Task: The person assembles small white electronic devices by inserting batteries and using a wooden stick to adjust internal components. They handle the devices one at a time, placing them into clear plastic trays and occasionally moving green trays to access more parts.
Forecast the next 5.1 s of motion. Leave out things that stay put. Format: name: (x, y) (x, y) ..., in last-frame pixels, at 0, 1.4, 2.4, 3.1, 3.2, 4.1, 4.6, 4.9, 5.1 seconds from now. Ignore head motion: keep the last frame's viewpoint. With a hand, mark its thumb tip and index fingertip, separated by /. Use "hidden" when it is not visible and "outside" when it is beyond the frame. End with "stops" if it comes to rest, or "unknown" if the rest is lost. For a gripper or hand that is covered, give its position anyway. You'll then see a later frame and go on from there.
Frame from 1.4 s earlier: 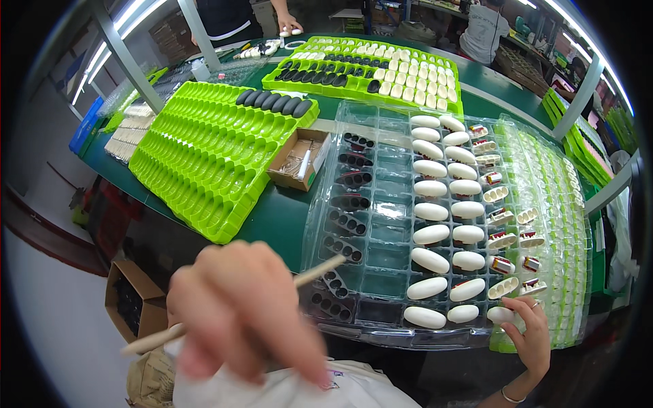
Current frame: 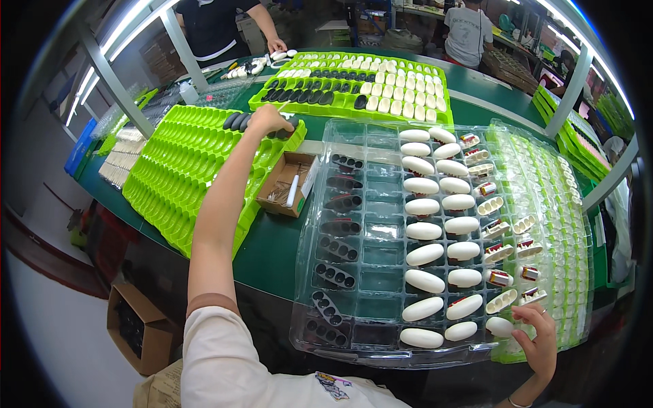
wooden stick: hidden (278, 104) (284, 117) (314, 190) (300, 177) (232, 115) (236, 141) stops
black four-hole insert: (347, 161) (347, 161) (347, 161) (346, 158) (346, 146) (251, 148) stops
black four-hole insert: (345, 182) (345, 182) (351, 183) (358, 172) (353, 162) (252, 149) (262, 151) stops
black four-hole insert: (344, 202) (344, 202) (344, 202) (348, 200) (315, 150) hidden hidden (242, 146) (242, 146)
dark gray oval case: (287, 129) (299, 114) (294, 128) (284, 130) stops
dark gray oval case: (267, 126) (267, 126) (267, 126) (267, 126) (267, 126) (267, 126) (275, 127) (266, 122) (260, 101)
left hand: (289, 130)/(277, 123) (300, 118)/(291, 113) (299, 129)/(283, 124) (342, 195)/(338, 187) (309, 151)/(303, 148) (237, 131)/(234, 129) (279, 127)/(267, 120) (269, 112)/(262, 118) (253, 96)/(254, 109)
right hand: (515, 335)/(518, 311) (492, 306)/(489, 279) (356, 186)/(356, 172) (358, 171)/(356, 169) (363, 161)/(360, 155) (277, 145)/(270, 145) (314, 123)/(308, 118) (324, 126)/(321, 121) (303, 106)/(301, 100)

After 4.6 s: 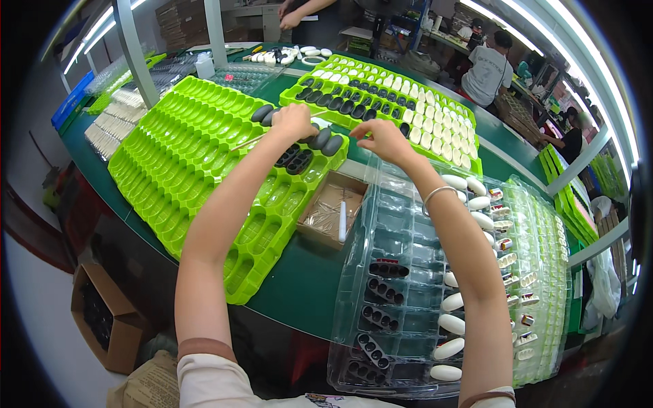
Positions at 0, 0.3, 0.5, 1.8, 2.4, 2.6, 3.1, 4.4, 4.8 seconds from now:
wooden stick: (260, 138) (265, 142) (270, 147) (353, 275) (344, 287) (341, 293) (332, 305) hidden (345, 340)
black four-hole insert: (389, 269) (389, 269) (389, 269) (390, 267) (330, 193) (310, 168) (315, 173) stops
black four-hole insert: (386, 291) (386, 291) (386, 291) (392, 292) (370, 214) (262, 116) (263, 147) stops
black four-hole insert: (381, 318) (381, 318) (381, 318) (381, 318) (381, 318) (381, 318) (381, 318) (255, 142) (252, 146)
black four-hole insert: (373, 351) (373, 351) (373, 351) (373, 351) (373, 351) (373, 351) (373, 351) (245, 139) (240, 141)
dark gray oval case: (308, 133) (302, 125) (310, 102) (308, 135) stops
left hand: (314, 135)/(301, 123) (309, 115)/(298, 120) (303, 94)/(301, 109) (378, 294)/(386, 287) (366, 232)/(374, 206) (267, 134)/(253, 128) (359, 326)/(364, 307) (246, 163)/(242, 158) (366, 370)/(368, 360)
right hand: (360, 144)/(354, 135) (370, 150)/(366, 142) (361, 124)/(355, 115) (392, 271)/(391, 259) (351, 182)/(341, 167) (321, 173)/(310, 163) (392, 297)/(388, 281) (260, 132)/(251, 128) (391, 213)/(386, 192)

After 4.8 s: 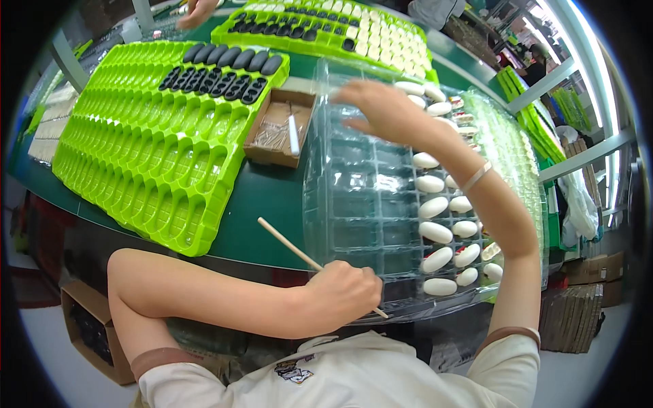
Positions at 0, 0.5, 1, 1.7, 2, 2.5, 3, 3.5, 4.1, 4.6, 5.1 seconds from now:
wooden stick: (322, 268) (321, 285) (313, 283) (391, 254) (427, 237) (483, 208) (438, 182) (439, 181) (453, 229) (467, 227) (470, 167)
white oval lid: hidden hidden hidden hidden hidden hidden hidden hidden (488, 238) (482, 246) (513, 268)
black four-hole insert: (360, 298) (364, 295) (352, 293) (170, 41) hidden hidden hidden hidden hidden hidden hidden
left hand: (353, 298)/(353, 286) (353, 317)/(348, 307) (353, 316)/(351, 300) (168, 32)/(158, 35) outside (475, 223)/(480, 210) (443, 189)/(439, 186) (443, 186)/(443, 184) (463, 249)/(488, 240) (479, 237)/(490, 222) (477, 191)/(472, 186)
right hand: (346, 121)/(337, 99) (375, 187)/(371, 152) (379, 187)/(375, 152) (372, 190)/(369, 153) (378, 190)/(380, 150) (546, 237)/(548, 227) (535, 187)/(538, 180) (538, 173)/(539, 174) (487, 247)/(485, 234) (492, 253)/(490, 222) (522, 275)/(526, 254)

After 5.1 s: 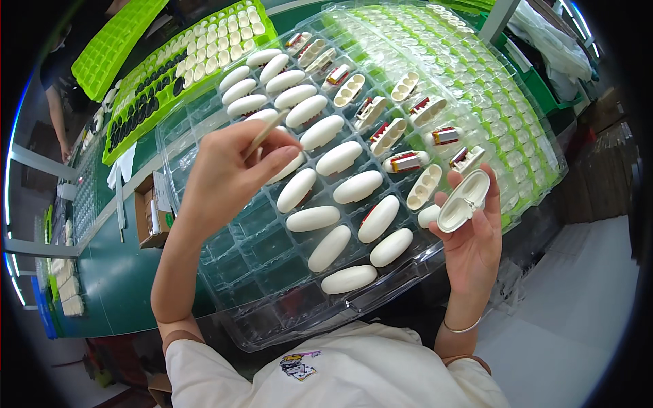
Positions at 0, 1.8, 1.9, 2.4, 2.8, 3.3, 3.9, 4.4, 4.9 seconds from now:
wooden stick: (261, 137) (272, 183) (265, 177) (267, 201) (266, 207) (273, 195) (272, 192) (279, 190) (289, 239)
white oval lid: (462, 201) (375, 198) (370, 199) (370, 203) (371, 203) (370, 204) (367, 206) (361, 203) (369, 206)
white insert with battery: (423, 187) (324, 184) (324, 182) (317, 198) (322, 210) (336, 203) (338, 203) (338, 205) (346, 202)
left hand: (295, 153)/(293, 148) (328, 217)/(316, 180) (330, 212)/(314, 171) (322, 223)/(331, 172) (309, 240)/(328, 191) (329, 231)/(327, 203) (331, 233)/(329, 208) (330, 225)/(331, 202) (342, 240)/(328, 183)
right hand: (477, 209)/(481, 164) (376, 219)/(387, 147) (363, 221)/(380, 144) (361, 228)/(374, 149) (366, 224)/(378, 149) (356, 224)/(373, 157) (348, 229)/(365, 159) (341, 230)/(356, 171) (356, 221)/(369, 170)

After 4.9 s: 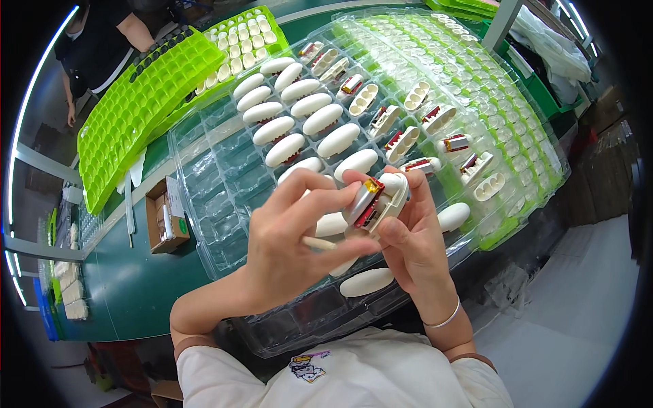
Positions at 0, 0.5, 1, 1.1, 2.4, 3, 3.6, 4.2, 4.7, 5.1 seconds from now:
wooden stick: (314, 242) (332, 260) (319, 261) (214, 237) (349, 265) (355, 265) (350, 242) (356, 230) (371, 270) (368, 268)
white oval lid: (392, 209) (391, 228) (430, 234) (449, 228) (407, 236) (408, 228) (414, 230) (414, 229) (456, 229) (454, 231)
white insert with battery: (372, 205) (380, 213) (424, 223) (442, 220) (405, 223) (403, 217) (407, 220) (408, 219) (451, 218) (450, 220)
left hand: (365, 242)/(353, 188) (368, 250)/(364, 186) (381, 281)/(368, 230) (272, 216)/(263, 198) (384, 250)/(395, 231) (384, 252)/(383, 238) (391, 256)/(376, 233) (403, 265)/(385, 213) (391, 266)/(391, 263) (390, 264)/(387, 264)
right hand: (382, 223)/(391, 175) (443, 198)/(396, 173) (471, 183)/(435, 201) (479, 182)/(455, 197) (448, 192)/(427, 193) (444, 192)/(417, 191) (447, 191)/(421, 192) (437, 187)/(421, 194) (490, 186)/(477, 189) (495, 189)/(475, 194)

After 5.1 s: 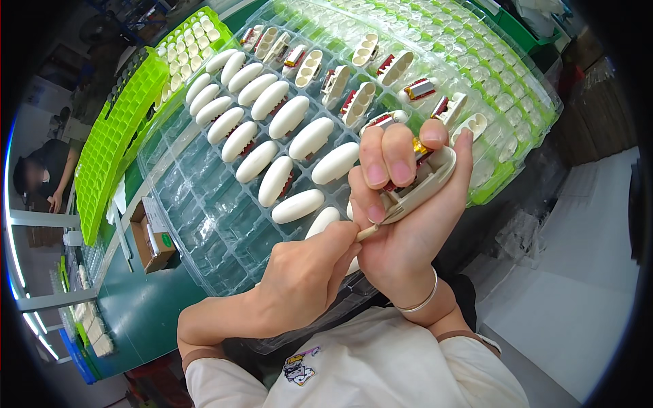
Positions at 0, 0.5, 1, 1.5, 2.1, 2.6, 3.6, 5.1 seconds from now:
wooden stick: (332, 250) (318, 260) (319, 259) (312, 264) (316, 260) (324, 254) (251, 172) (293, 147)
white oval lid: (420, 192) (422, 198) (420, 197) (411, 207) (402, 199) (407, 203) (355, 179) (402, 157)
white insert with battery: (412, 178) (412, 184) (411, 183) (403, 191) (390, 187) (393, 192) (335, 160) hidden
left hand: (357, 242)/(351, 242) (360, 246)/(355, 246) (358, 245)/(354, 243) (359, 250)/(349, 251) (360, 240)/(344, 239) (359, 241)/(343, 241) (316, 189)/(294, 149) (380, 141)/(374, 124)
right hand: (466, 131)/(435, 139) (474, 140)/(437, 150) (470, 138)/(437, 148) (470, 150)/(429, 160) (446, 140)/(412, 158) (453, 150)/(409, 159) (343, 191)/(356, 148) (448, 1)/outside

